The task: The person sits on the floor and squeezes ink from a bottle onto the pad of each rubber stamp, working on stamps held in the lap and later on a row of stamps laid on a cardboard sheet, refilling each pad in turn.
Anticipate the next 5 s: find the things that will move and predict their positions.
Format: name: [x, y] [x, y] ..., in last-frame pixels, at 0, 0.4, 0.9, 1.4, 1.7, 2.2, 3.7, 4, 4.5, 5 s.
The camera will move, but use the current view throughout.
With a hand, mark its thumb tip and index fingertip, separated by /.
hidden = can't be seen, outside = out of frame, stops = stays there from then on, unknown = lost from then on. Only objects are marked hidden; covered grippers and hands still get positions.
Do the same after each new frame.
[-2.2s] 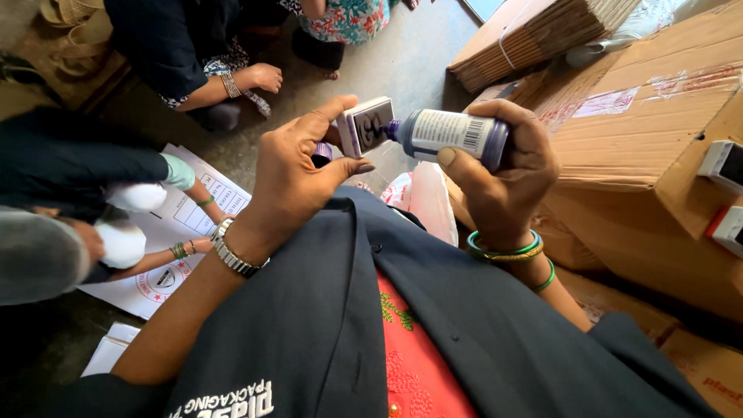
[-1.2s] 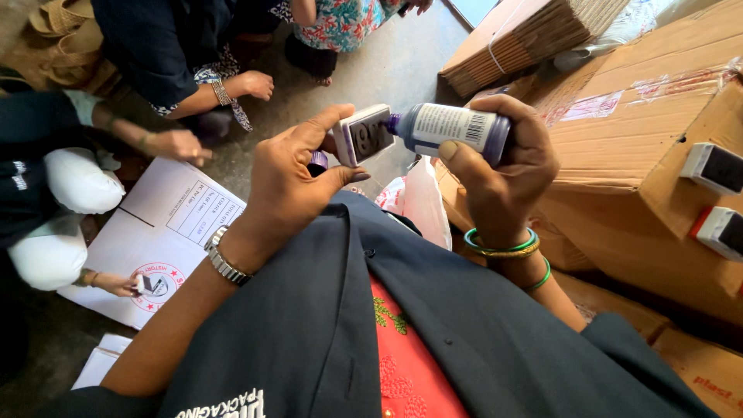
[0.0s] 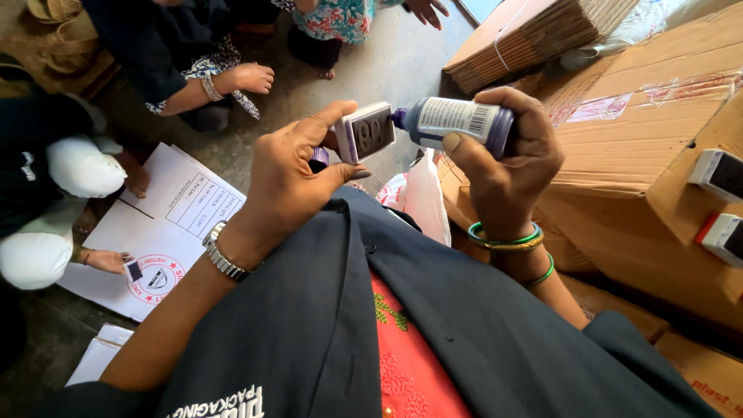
purple ink bottle: [455, 125] [452, 127] [449, 133] [449, 130] [452, 124] [447, 132] [482, 137] [506, 159] [507, 206] [530, 218]
white rubber stamp with dark pad: [368, 132] [368, 131] [363, 123] [364, 125] [367, 131] [362, 134] [245, 97] [256, 93] [267, 88] [246, 85]
purple bottle cap: [319, 158] [321, 157] [314, 150] [317, 152] [320, 155] [315, 160] [222, 124] [233, 116] [246, 107] [336, 93]
left hand: [364, 171]/[351, 104] [367, 171]/[355, 103] [363, 164]/[346, 94] [362, 163]/[347, 96] [365, 170]/[352, 103] [357, 173]/[344, 107] [258, 111]/[235, 81] [270, 100]/[248, 70] [282, 95]/[260, 63] [268, 75]/[260, 55]
right hand: [456, 135]/[481, 104] [452, 140]/[479, 109] [451, 147]/[477, 109] [447, 146]/[473, 110] [450, 135]/[477, 104] [442, 142]/[468, 115] [513, 145]/[494, 145] [538, 171]/[521, 192] [543, 213]/[529, 225] [563, 235]/[543, 213]

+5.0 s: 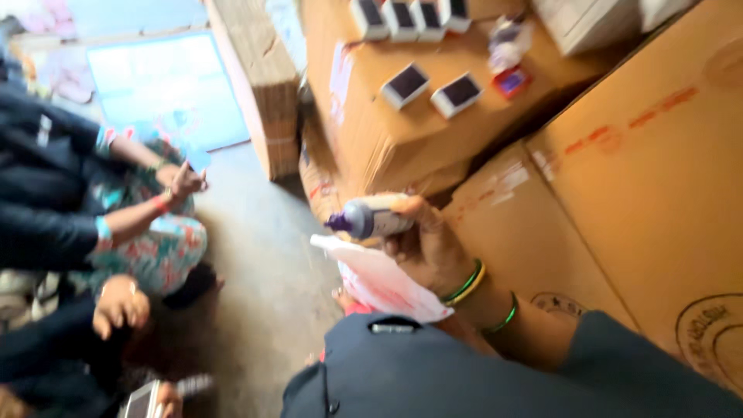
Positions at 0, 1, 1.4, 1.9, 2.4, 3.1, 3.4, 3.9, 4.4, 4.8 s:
purple ink bottle: [374, 217] outside outside outside outside outside outside outside stops
purple bottle cap: [197, 317] [267, 136] hidden hidden hidden hidden hidden hidden hidden hidden
left hand: [146, 374]/[124, 372] [295, 121]/[267, 108] [381, 47]/outside [377, 49]/outside [373, 47]/outside [378, 47]/outside stops
right hand: [397, 200]/[376, 204] outside outside outside outside outside outside outside outside outside

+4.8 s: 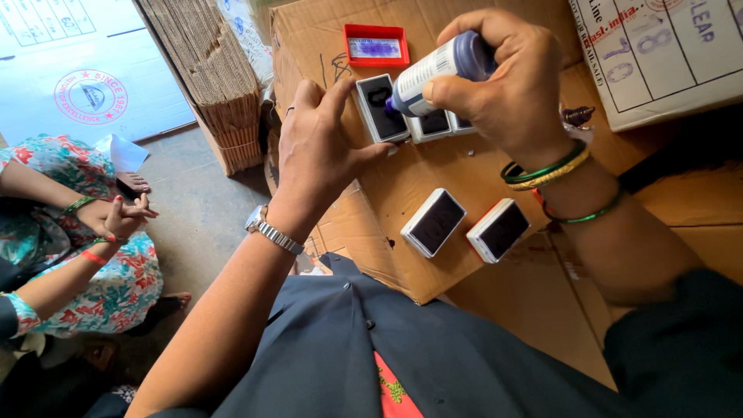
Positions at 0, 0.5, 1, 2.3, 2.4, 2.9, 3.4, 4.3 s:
purple ink bottle: [441, 74] [431, 84] [450, 82] [468, 53] [468, 53] [480, 57] [488, 53] [481, 64]
right hand: [435, 86]/[444, 48] [432, 98]/[440, 61] [445, 92]/[459, 64] [461, 58]/[473, 31] [462, 58]/[474, 31] [475, 59]/[489, 34] [484, 57]/[496, 34] [472, 66]/[487, 38]

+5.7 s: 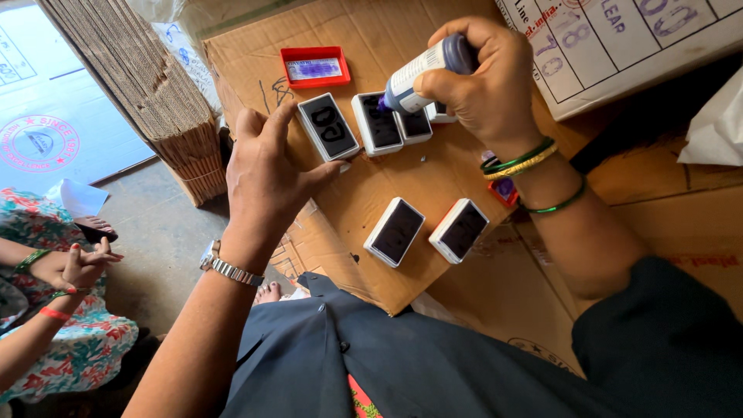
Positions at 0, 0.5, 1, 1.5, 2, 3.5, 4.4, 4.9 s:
purple ink bottle: [427, 73] [433, 80] [440, 75] [439, 77] [424, 90] [422, 89] [438, 100] [447, 105]
right hand: [422, 78]/[431, 52] [428, 84]/[436, 58] [433, 77]/[441, 53] [432, 79]/[443, 53] [420, 94]/[427, 66] [417, 95]/[425, 65] [431, 106]/[438, 76] [444, 112]/[452, 83]

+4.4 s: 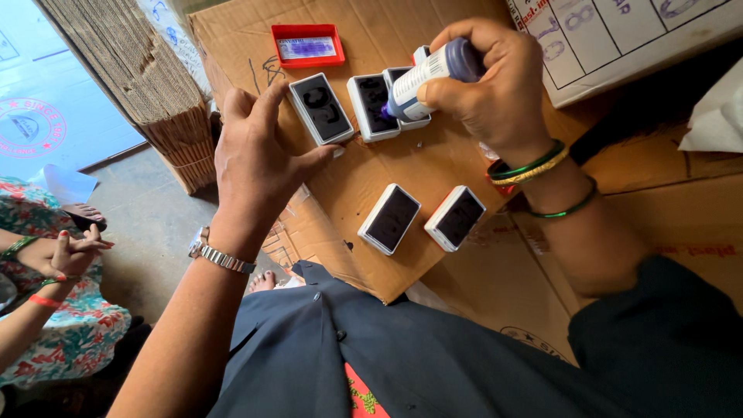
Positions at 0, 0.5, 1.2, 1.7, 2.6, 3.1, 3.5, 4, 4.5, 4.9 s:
purple ink bottle: [433, 80] [442, 87] [432, 97] [449, 79] [462, 69] [448, 73] [458, 80] [449, 77] [449, 77] [459, 83]
white rubber stamp with dark pad: [407, 98] [407, 98] [407, 98] [407, 98] [407, 98] [407, 98] [407, 98] [407, 98] [407, 98] [414, 117]
left hand: [329, 155]/[283, 83] [330, 154]/[283, 83] [330, 154]/[284, 85] [327, 156]/[283, 87] [317, 160]/[275, 88] [314, 161]/[273, 90] [313, 161]/[272, 90] [313, 160]/[272, 90] [316, 162]/[272, 91] [324, 161]/[268, 77]
right hand: [426, 86]/[433, 55] [439, 93]/[447, 63] [429, 106]/[435, 74] [450, 83]/[456, 55] [459, 70]/[467, 47] [441, 77]/[450, 51] [452, 84]/[464, 61] [442, 82]/[453, 58] [441, 83]/[452, 57] [453, 90]/[464, 65]

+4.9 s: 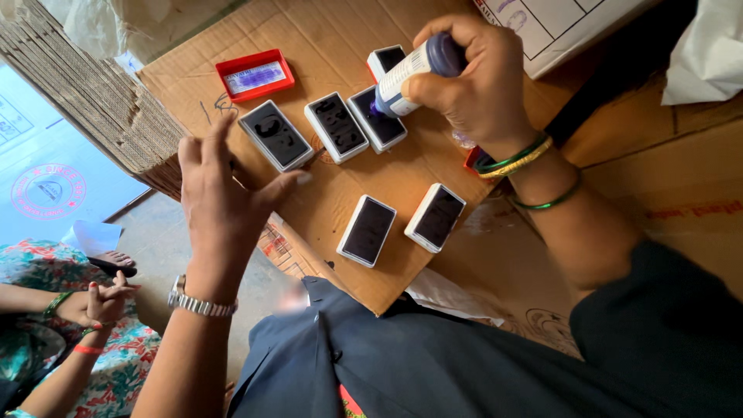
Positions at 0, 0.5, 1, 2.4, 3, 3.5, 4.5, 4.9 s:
purple ink bottle: [418, 74] [412, 79] [413, 81] [429, 70] [473, 24] [436, 24] stops
white rubber stamp with dark pad: [377, 118] [381, 121] [381, 119] [377, 114] [383, 136] stops
left hand: [300, 178]/[225, 108] [391, 160]/[344, 102] [379, 148]/[342, 120] [378, 147]/[342, 107] [404, 118]/[357, 58] [396, 113]/[361, 73] [405, 114]/[366, 72] [403, 115]/[366, 71]
right hand: [412, 83]/[419, 54] [407, 86]/[415, 57] [407, 90]/[414, 59] [422, 76]/[431, 48] [470, 21]/[481, 8] [428, 27]/[443, 3] stops

